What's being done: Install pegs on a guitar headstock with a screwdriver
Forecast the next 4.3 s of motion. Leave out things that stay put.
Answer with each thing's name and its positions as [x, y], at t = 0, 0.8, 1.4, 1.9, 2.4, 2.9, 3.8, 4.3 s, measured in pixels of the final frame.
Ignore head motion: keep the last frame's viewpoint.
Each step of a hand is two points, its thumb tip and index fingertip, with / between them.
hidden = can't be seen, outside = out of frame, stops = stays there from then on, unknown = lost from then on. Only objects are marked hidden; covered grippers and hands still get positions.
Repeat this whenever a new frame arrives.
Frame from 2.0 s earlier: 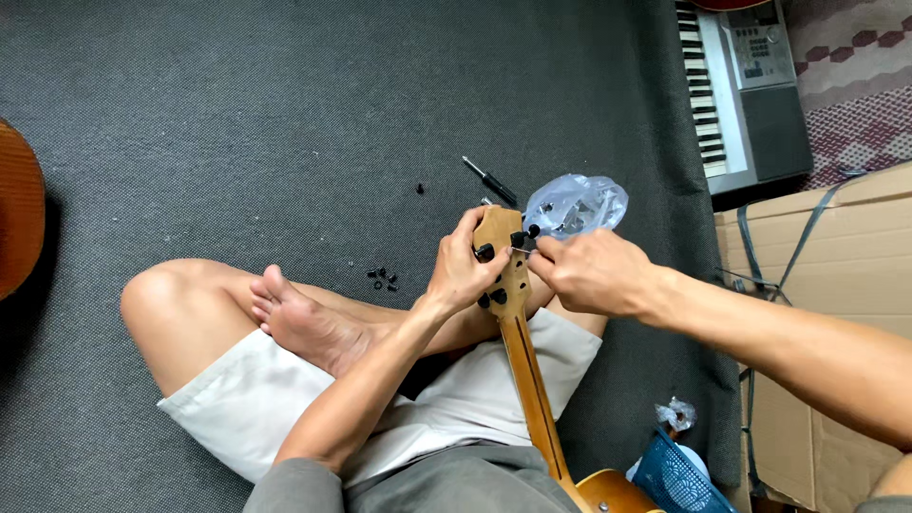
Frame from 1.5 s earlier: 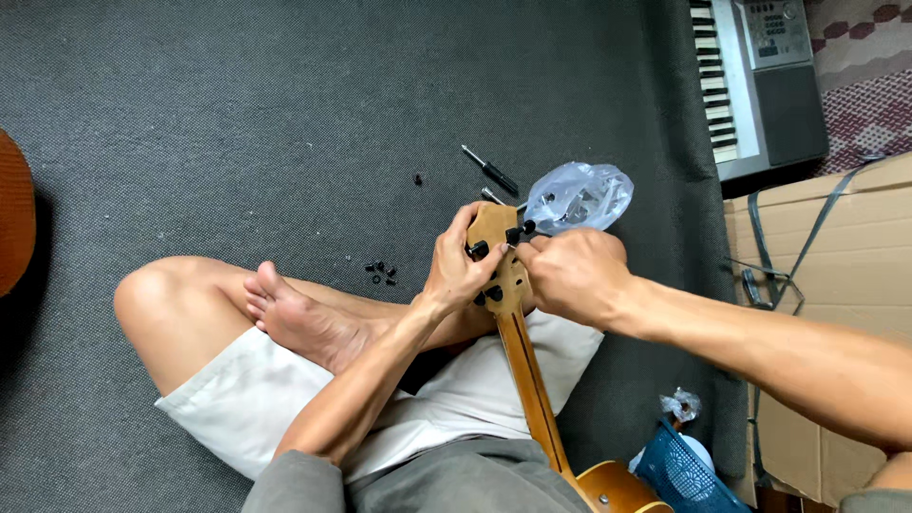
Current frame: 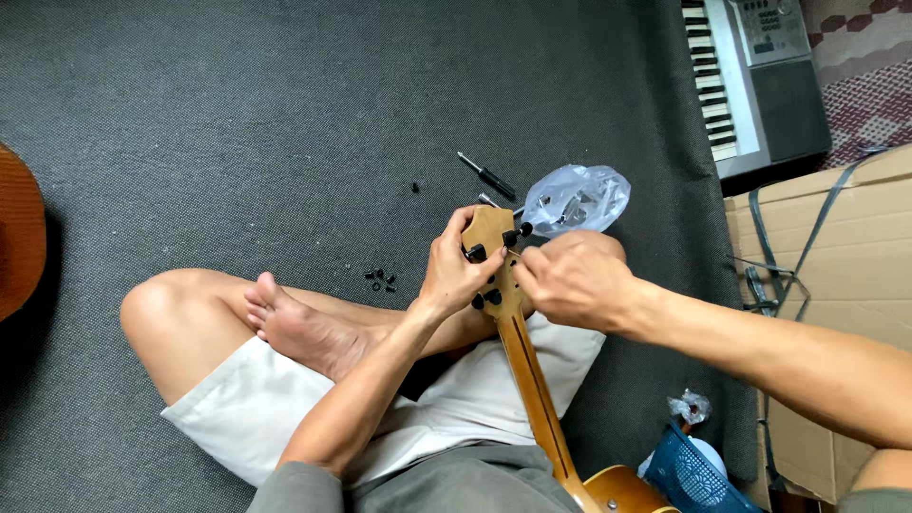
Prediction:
small red-handled screwdriver: [517, 255] [542, 252] [523, 254] [515, 253] [511, 257] [510, 254] [611, 195] [660, 211]
right hand: [543, 280]/[533, 274] [550, 260]/[545, 248] [540, 268]/[545, 270] [542, 273]/[527, 255] [540, 274]/[522, 254] [544, 281]/[534, 268] [612, 201]/[604, 199] [640, 214]/[630, 225]

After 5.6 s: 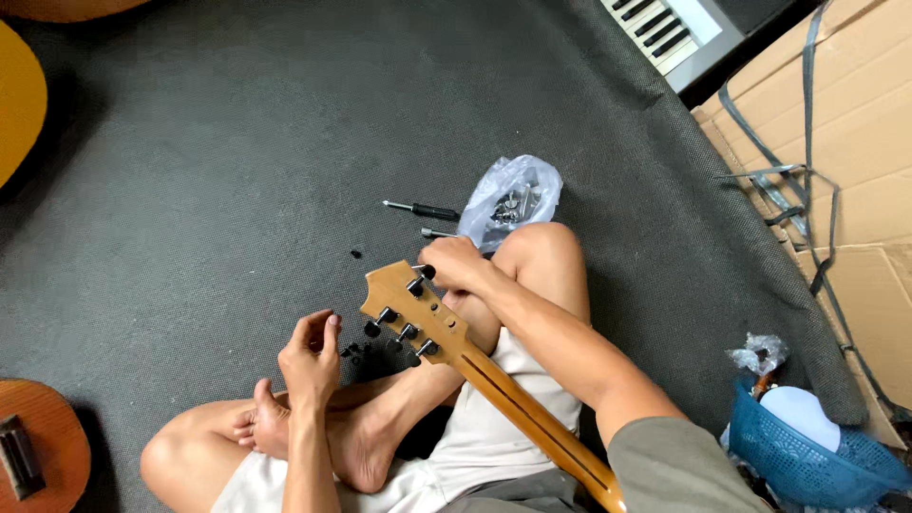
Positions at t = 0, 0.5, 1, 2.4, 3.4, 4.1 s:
wooden acoustic guitar: [516, 405] [516, 405] [516, 405] [517, 409] [452, 386] [452, 386]
small red-handled screwdriver: hidden [456, 202] [461, 196] [479, 282] hidden [522, 194]
black tuning peg: hidden [424, 228] [425, 225] [439, 306] stops
left hand: [334, 317]/[331, 313] [332, 323]/[332, 316] [332, 323]/[333, 317] [411, 324]/[369, 301] [363, 319]/[323, 300] [311, 344]/[306, 333]
right hand: [435, 272]/[432, 272] [432, 222]/[424, 219] [435, 215]/[429, 216] [447, 296]/[445, 289] [515, 235]/[499, 238] [527, 204]/[519, 202]

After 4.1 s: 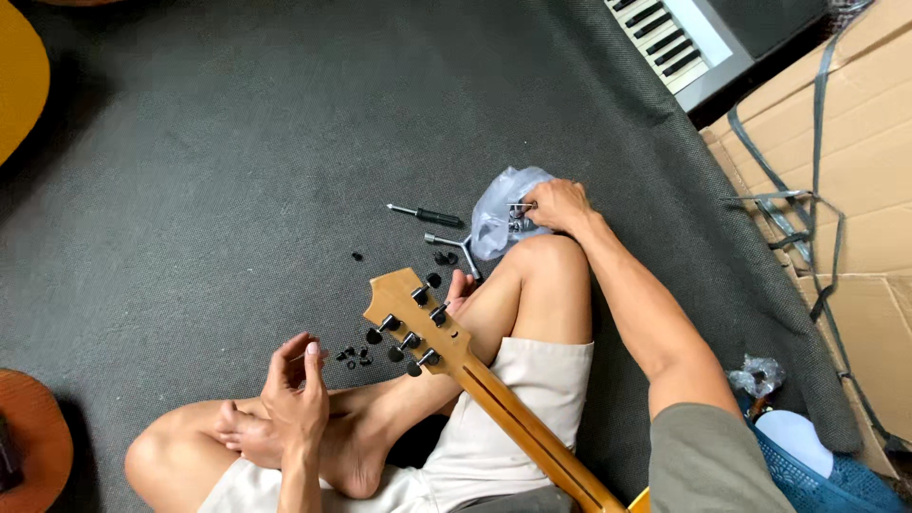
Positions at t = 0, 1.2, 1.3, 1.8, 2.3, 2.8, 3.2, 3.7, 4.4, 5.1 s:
small red-handled screwdriver: [527, 204] [479, 454] [474, 458] [394, 438] [391, 439] [380, 434] [392, 433] [406, 431] hidden hidden
left hand: [309, 347]/[304, 335] [420, 435]/[429, 432] [416, 441]/[421, 441] [339, 418]/[358, 413] [348, 422]/[363, 422] [351, 425]/[357, 424] [357, 419]/[366, 419] [374, 419]/[379, 417] [353, 349]/[360, 351] [355, 351]/[362, 350]
right hand: [531, 214]/[524, 212] [425, 439]/[414, 438] [422, 443]/[411, 444] [414, 447]/[385, 436] [410, 446]/[380, 438] [415, 439]/[378, 435] [411, 448]/[369, 423] [411, 436]/[377, 411] [492, 369]/[456, 343] [494, 355]/[463, 328]

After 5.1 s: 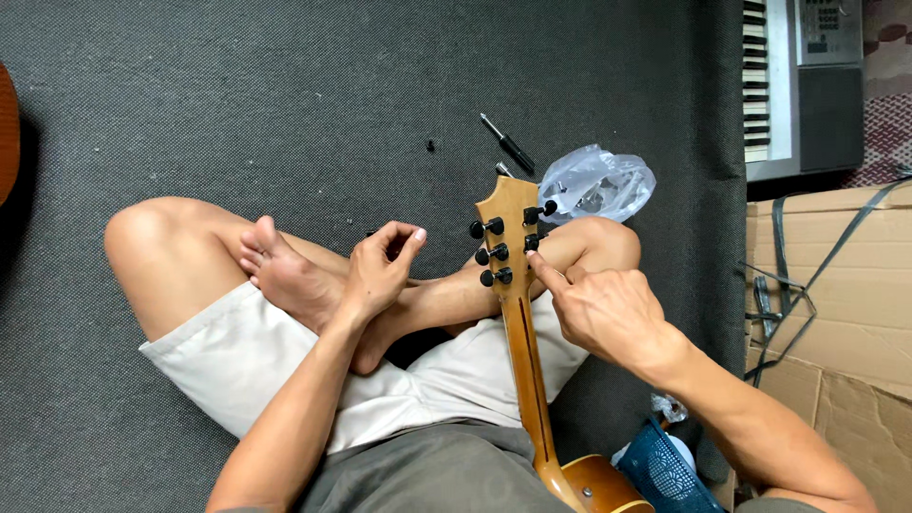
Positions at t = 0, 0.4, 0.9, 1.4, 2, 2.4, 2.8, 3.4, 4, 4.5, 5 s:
small red-handled screwdriver: hidden hidden [539, 259] [563, 267] [567, 274] stops
left hand: [420, 233]/[422, 236] [420, 234]/[424, 237] [430, 241]/[428, 231] [525, 264]/[492, 216] [524, 253]/[494, 212] [523, 253]/[494, 213] [522, 253]/[492, 213] [521, 255]/[496, 219] stops
right hand: [569, 296]/[541, 261] [570, 294]/[536, 258] [560, 296]/[552, 260] [583, 290]/[565, 278] [575, 294]/[574, 282] [570, 292]/[581, 285] [560, 298]/[584, 294] [581, 300]/[580, 292] [583, 296]/[587, 294] [570, 298]/[582, 295] [571, 295]/[578, 290]

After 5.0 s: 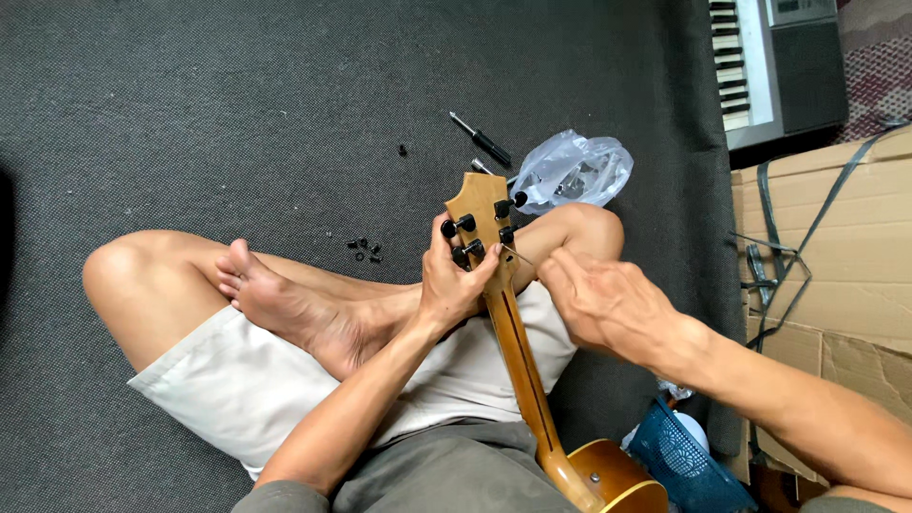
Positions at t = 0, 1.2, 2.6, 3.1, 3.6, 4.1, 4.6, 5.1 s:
small red-handled screwdriver: [536, 266] [531, 268] [515, 251] [515, 255] [519, 254] [538, 265] [605, 224] [609, 215]
right hand: [546, 284]/[554, 278] [538, 284]/[560, 282] [552, 276]/[537, 258] [538, 274]/[525, 256] [537, 262]/[519, 252] [543, 273]/[529, 262] [607, 221]/[592, 209] [614, 207]/[611, 200]

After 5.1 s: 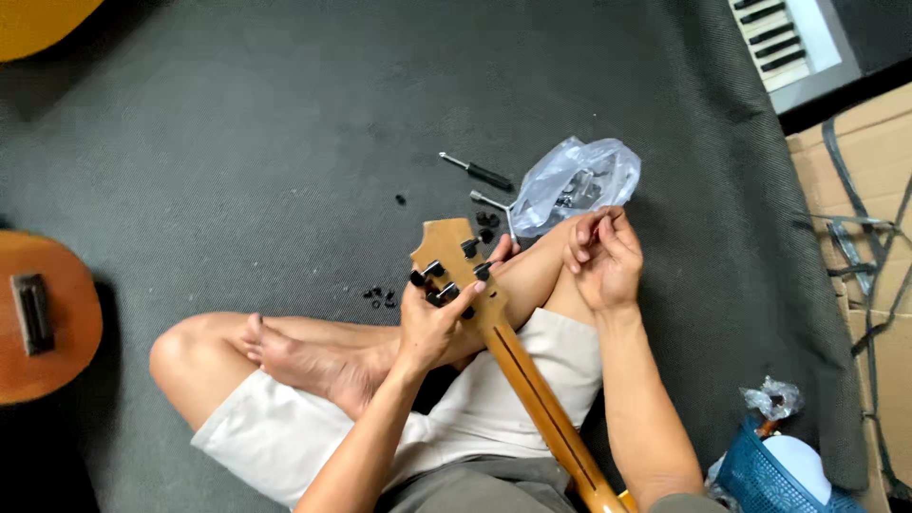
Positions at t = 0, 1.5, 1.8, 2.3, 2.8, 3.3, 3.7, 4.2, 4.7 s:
small red-handled screwdriver: [600, 228] [644, 222] [676, 205] [640, 208] [641, 205] [639, 184] hidden hidden hidden
black tuning peg: [487, 221] [487, 221] [487, 221] [487, 221] [485, 227] [383, 239] [370, 244] stops
clear plastic bag of parts: [576, 184] [576, 184] [576, 184] [576, 184] [576, 184] [572, 184] [549, 176] [548, 177] [535, 172]
left hand: [483, 281]/[452, 262] [483, 286]/[456, 271] [438, 312]/[440, 271] [403, 194]/[405, 188] [487, 216]/[488, 212] [376, 229]/[377, 230] [362, 235]/[363, 239] stops
right hand: [605, 218]/[599, 212] [636, 229]/[621, 222] [644, 215]/[633, 211] [618, 213]/[608, 202] [625, 208]/[612, 197] [618, 175]/[609, 183] [565, 165]/[558, 149] [567, 189]/[559, 188] [557, 180]/[550, 180]

